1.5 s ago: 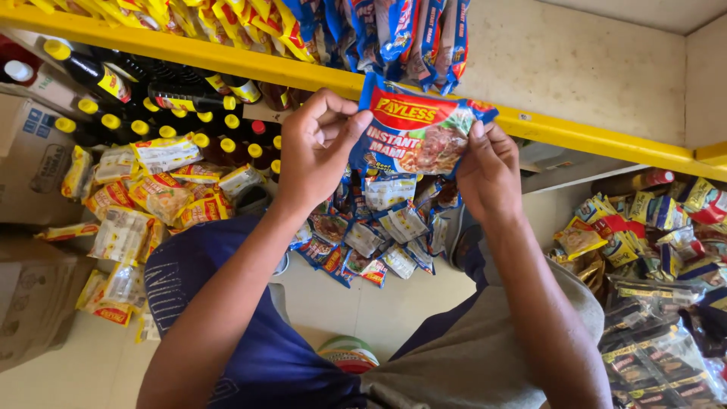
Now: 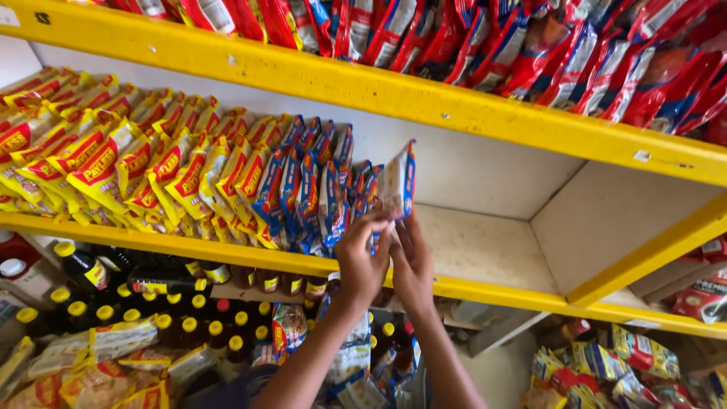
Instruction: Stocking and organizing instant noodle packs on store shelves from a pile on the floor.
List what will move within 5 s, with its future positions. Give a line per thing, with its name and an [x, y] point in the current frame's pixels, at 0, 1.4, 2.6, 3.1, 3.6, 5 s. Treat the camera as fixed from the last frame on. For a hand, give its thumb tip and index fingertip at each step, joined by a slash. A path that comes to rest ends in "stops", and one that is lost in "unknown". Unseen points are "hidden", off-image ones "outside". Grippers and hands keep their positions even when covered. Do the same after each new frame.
blue instant noodle pack: [399, 182] [354, 158] hidden hidden hidden hidden
left hand: [389, 227]/[386, 224] [371, 208]/[353, 178] [328, 232]/[334, 244] [268, 254]/[277, 269] [232, 288]/[234, 290] [340, 408]/[340, 396]
right hand: [394, 242]/[408, 209] [363, 176]/[352, 174] [415, 255]/[414, 280] [391, 303]/[389, 320] [388, 311]/[388, 318] [363, 400]/[361, 382]

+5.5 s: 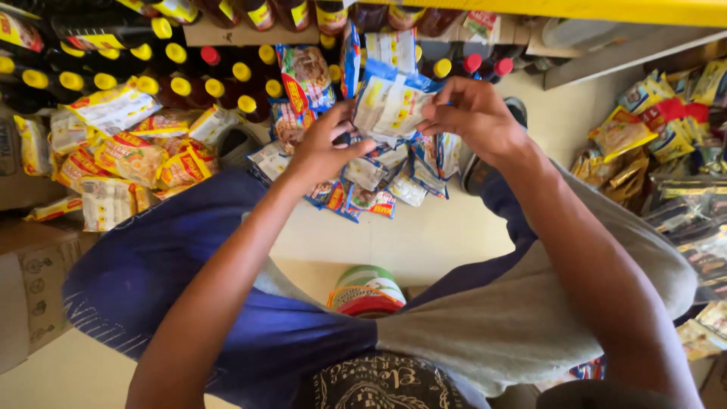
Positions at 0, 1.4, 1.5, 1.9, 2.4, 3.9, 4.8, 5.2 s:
blue instant noodle pack: [392, 105] [336, 55] [332, 58] [337, 52] [369, 77] [472, 51] hidden hidden
right hand: [429, 114]/[435, 108] [406, 82]/[413, 48] [409, 80]/[417, 55] [434, 65]/[432, 65] [474, 79]/[483, 89] [429, 166]/[503, 44] outside outside

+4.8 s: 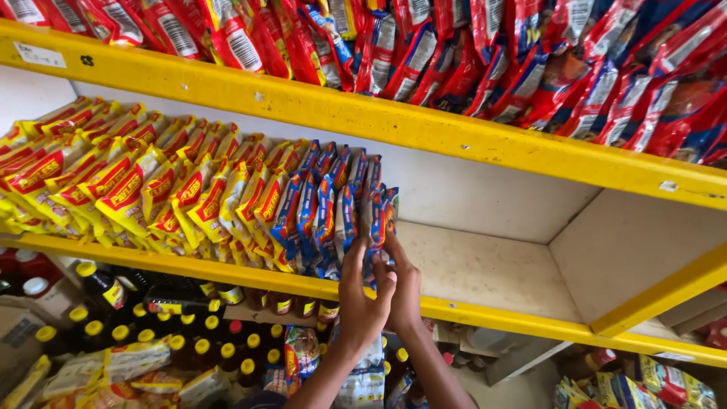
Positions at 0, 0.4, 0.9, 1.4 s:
left hand: [390, 273]/[362, 233] [391, 283]/[355, 245] [398, 294]/[360, 253] [396, 296]/[356, 254]

